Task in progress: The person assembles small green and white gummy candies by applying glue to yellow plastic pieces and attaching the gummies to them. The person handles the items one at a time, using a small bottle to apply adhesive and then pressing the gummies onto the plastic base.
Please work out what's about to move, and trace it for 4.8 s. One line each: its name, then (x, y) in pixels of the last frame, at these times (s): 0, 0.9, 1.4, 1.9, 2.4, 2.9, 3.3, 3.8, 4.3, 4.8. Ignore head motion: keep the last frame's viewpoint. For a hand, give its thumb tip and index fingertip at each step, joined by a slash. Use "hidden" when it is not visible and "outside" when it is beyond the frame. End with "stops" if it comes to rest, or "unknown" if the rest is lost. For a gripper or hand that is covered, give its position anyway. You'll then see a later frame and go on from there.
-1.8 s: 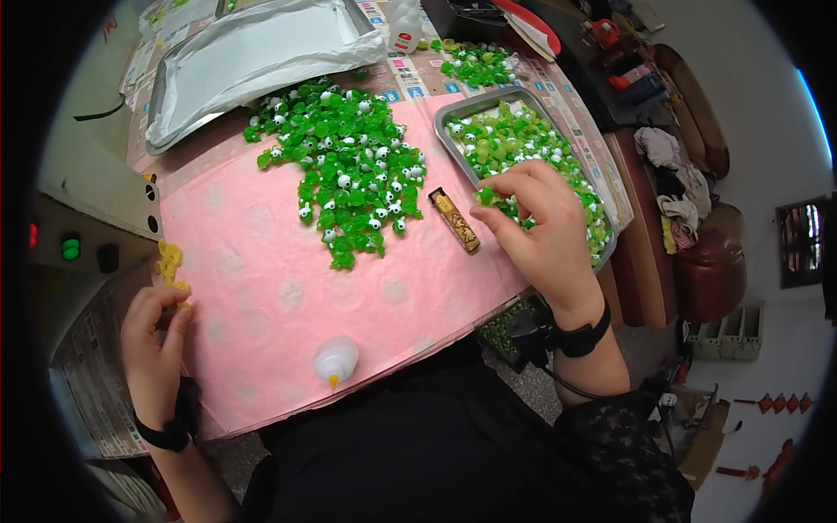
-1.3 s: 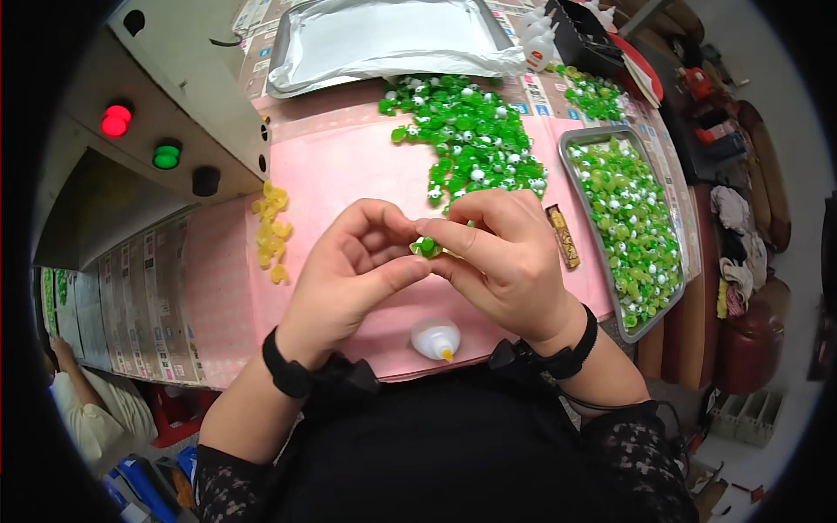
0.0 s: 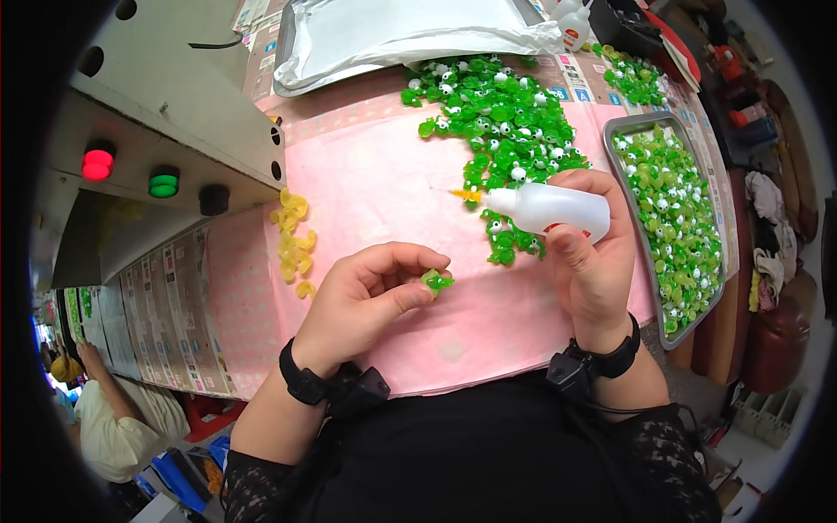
white glue bottle with orange nozzle: (549, 209) (541, 243) (541, 244) (557, 226) (529, 252) (476, 322) (455, 348) (445, 352) stops
green gummy figure with yellowish shell: (437, 280) (438, 280) (438, 280) (421, 268) (384, 248) (420, 252) (437, 252) (446, 264) (458, 265) (460, 269)
left hand: (425, 293)/(438, 264) (426, 293)/(438, 264) (426, 293)/(438, 263) (412, 267)/(417, 250) (364, 243)/(367, 234) (408, 248)/(411, 236) (428, 250)/(428, 239) (439, 262)/(437, 250) (450, 269)/(446, 252) (452, 271)/(448, 253)
right hand: (553, 235)/(566, 185) (535, 245)/(547, 217) (530, 245)/(545, 221) (575, 221)/(565, 196) (526, 286)/(516, 220) (489, 340)/(467, 307) (474, 379)/(453, 327) (540, 255)/(531, 252) (512, 262)/(515, 244) (506, 271)/(510, 245)

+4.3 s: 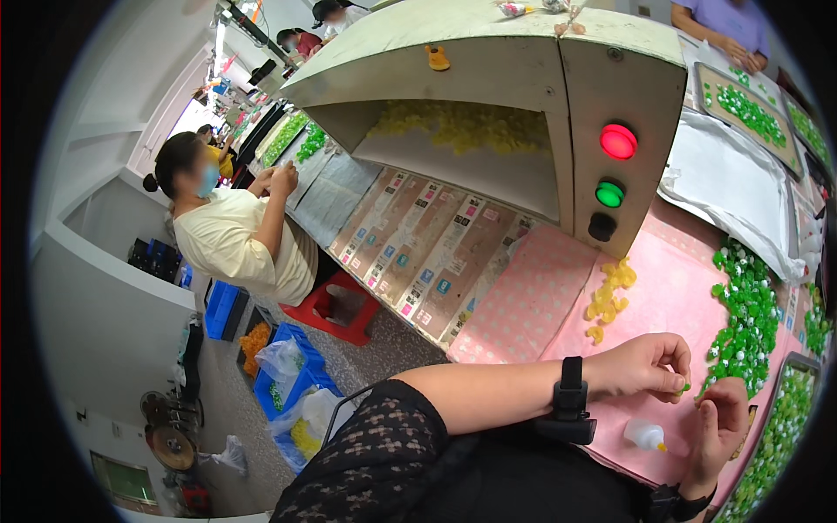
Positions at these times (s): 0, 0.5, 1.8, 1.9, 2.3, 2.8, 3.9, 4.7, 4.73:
white glue bottle with orange nozzle: (643, 434) (643, 434) (643, 434) (643, 434) (643, 434) (643, 434) (678, 426) (708, 451) (707, 451)
green gummy figure with yellowish shell: (684, 386) (684, 389) (675, 393) (673, 393) (703, 394) hidden hidden hidden hidden
yellow plastic shell piece: hidden hidden hidden hidden hidden (589, 314) (649, 388) (647, 407) (647, 407)
left hand: (680, 385)/(683, 373) (681, 387)/(684, 375) (669, 388)/(676, 373) (673, 380)/(681, 367) (662, 378)/(680, 362) (578, 317)/(586, 307) (643, 388)/(661, 372) (640, 396)/(658, 390) (640, 396)/(657, 390)
right hand: (705, 405)/(712, 395) (699, 408)/(709, 394) (674, 406)/(682, 394) (677, 403)/(685, 393) (706, 402)/(712, 398) (770, 429)/(783, 416) (659, 438)/(677, 410) (685, 461)/(719, 438) (684, 460)/(718, 438)

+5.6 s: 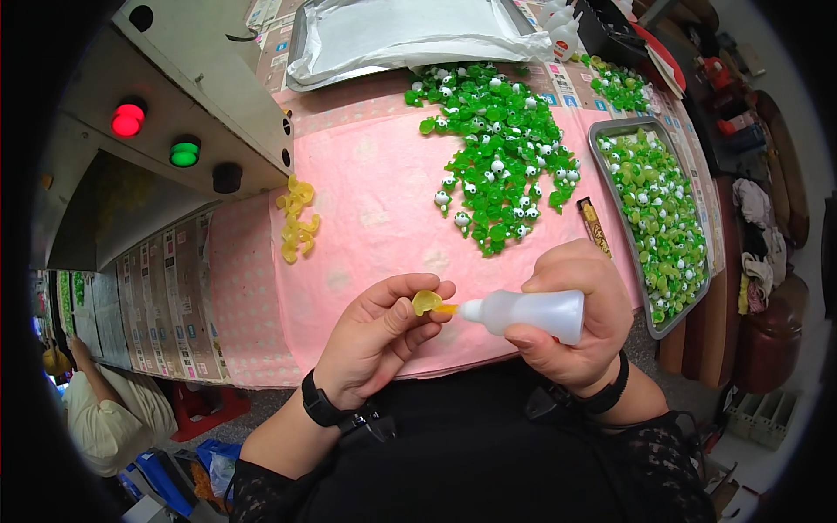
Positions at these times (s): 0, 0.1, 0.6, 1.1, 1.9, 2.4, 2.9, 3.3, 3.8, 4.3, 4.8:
white glue bottle with orange nozzle: (527, 315) (533, 312) (536, 314) (527, 304) (461, 337) stops
yellow plastic shell piece: (426, 303) (428, 303) (428, 307) (430, 308) (409, 276) (401, 275) (408, 273) (439, 271) (435, 271) (452, 281) (458, 308)
green and white gummy figure: hidden hidden hidden hidden hidden hidden (514, 235) (484, 259) (438, 270) (451, 272) (458, 301)
left hand: (401, 299)/(428, 277) (401, 299)/(429, 278) (402, 298)/(438, 282) (403, 292)/(441, 284) (378, 271)/(410, 249) (373, 270)/(405, 249) (381, 270)/(410, 248) (421, 273)/(437, 242) (432, 279)/(436, 240) (430, 277)/(428, 238) (447, 314)/(437, 300)
right hand: (499, 331)/(529, 289) (507, 327)/(537, 288) (508, 325)/(540, 289) (504, 317)/(531, 277) (474, 351)/(461, 317) (531, 237)/(534, 228) (524, 248)/(522, 232) (506, 276)/(503, 260) (471, 299)/(456, 274) (457, 292)/(458, 261) (458, 322)/(479, 298)

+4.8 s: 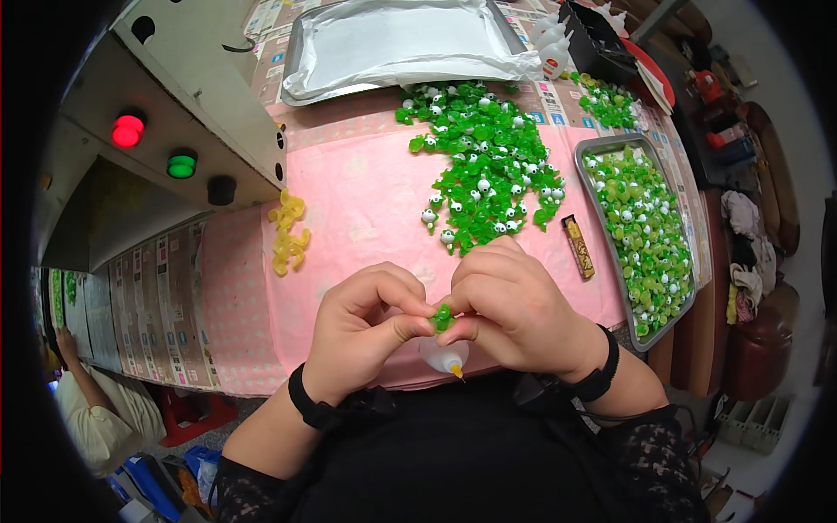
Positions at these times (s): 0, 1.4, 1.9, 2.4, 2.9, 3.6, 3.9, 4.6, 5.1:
white glue bottle with orange nozzle: (445, 353) (445, 353) (445, 353) (445, 353) (445, 353) (445, 353) (445, 353) (473, 323) (521, 279)
yellow plastic shell piece: (442, 323) (440, 320) (436, 312) (435, 320) (436, 302) (546, 249) hidden hidden hidden
green and white gummy figure: (442, 316) (440, 315) (436, 307) (435, 315) (436, 297) (547, 245) hidden hidden hidden
yellow plastic shell piece: hidden hidden hidden hidden hidden hidden hidden (398, 314) (411, 302)
left hand: (432, 328)/(422, 315) (430, 325)/(422, 316) (423, 317)/(418, 308) (422, 326)/(418, 315) (422, 309)/(417, 300) (282, 268)/(275, 256) (283, 261)/(280, 249) (386, 305)/(401, 290) (394, 305)/(410, 278)
right hand: (442, 336)/(463, 314) (446, 335)/(463, 316) (444, 324)/(444, 304) (451, 325)/(444, 310) (445, 314)/(438, 294) (551, 261)/(554, 241) (649, 214)/(654, 192) (474, 340)/(460, 299) (511, 304)/(530, 257)

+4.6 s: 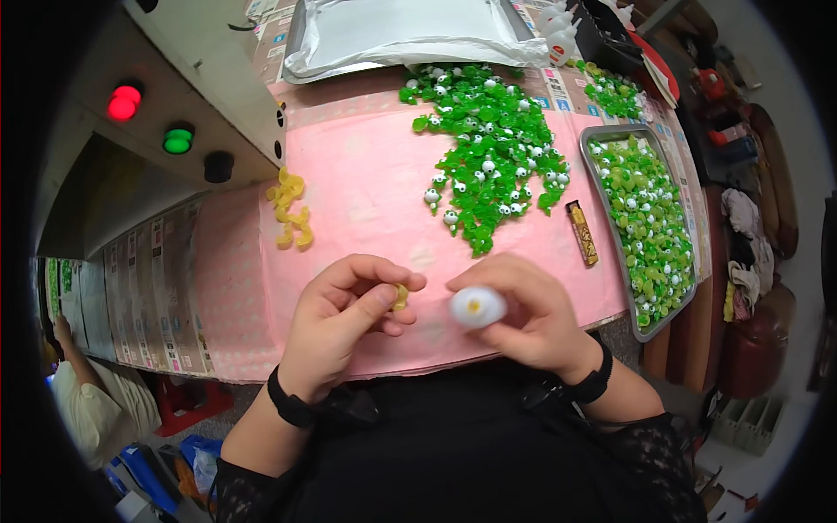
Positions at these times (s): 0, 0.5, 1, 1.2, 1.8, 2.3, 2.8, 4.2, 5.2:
white glue bottle with orange nozzle: (477, 306) (528, 261) (519, 305) (514, 307) (524, 303) (526, 302) (515, 297) (459, 331) (459, 331)
yellow plastic shell piece: (399, 295) (412, 284) (413, 290) (413, 294) (414, 296) (415, 301) (416, 302) (403, 265) (431, 257)
green and white gummy figure: hidden hidden hidden hidden hidden hidden hidden (480, 248) (435, 256)
left hand: (387, 286)/(403, 271) (395, 286)/(412, 259) (386, 286)/(413, 265) (387, 291)/(414, 268) (388, 293)/(418, 271) (388, 287)/(427, 277) (389, 282)/(431, 283) (377, 260)/(406, 239) (424, 261)/(433, 226)
right hand: (477, 324)/(464, 281) (517, 287)/(536, 239) (495, 331)/(530, 276) (487, 332)/(523, 279) (496, 321)/(533, 275) (499, 319)/(536, 274) (492, 317)/(525, 269) (504, 254)/(496, 237) (446, 279)/(460, 270)

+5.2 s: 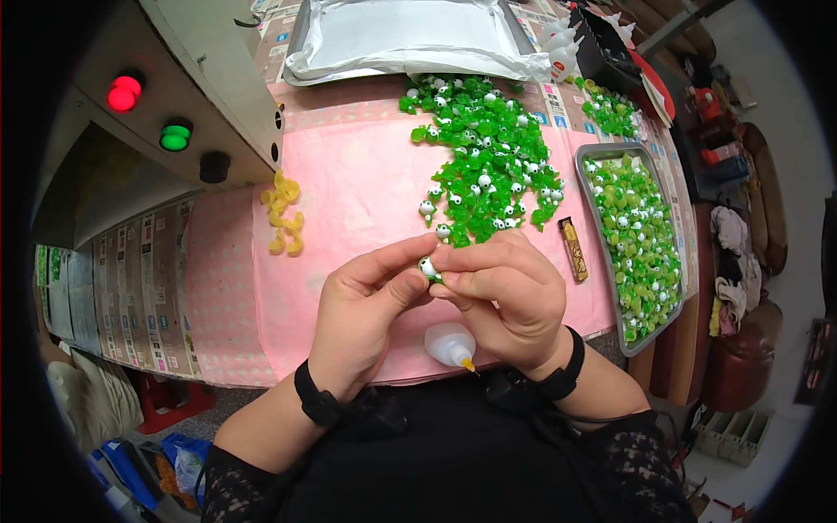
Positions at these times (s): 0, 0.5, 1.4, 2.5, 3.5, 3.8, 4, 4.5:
yellow plastic shell piece: (425, 269) (438, 282) (437, 301) (444, 309) (445, 304) (445, 303) stops
green and white gummy figure: (430, 269) (438, 276) (437, 295) (444, 304) (444, 299) stops
left hand: (418, 273)/(428, 238) (418, 279)/(417, 252) (423, 306)/(419, 291) (436, 315)/(422, 305) (433, 310)/(422, 300) (433, 307)/(423, 297) stops
right hand: (439, 292)/(455, 284) (438, 295)/(446, 262) (452, 310)/(449, 292) (457, 315)/(459, 302) (459, 310)/(458, 296) (461, 310)/(456, 293) (452, 309)/(448, 284) (455, 308)/(450, 286)

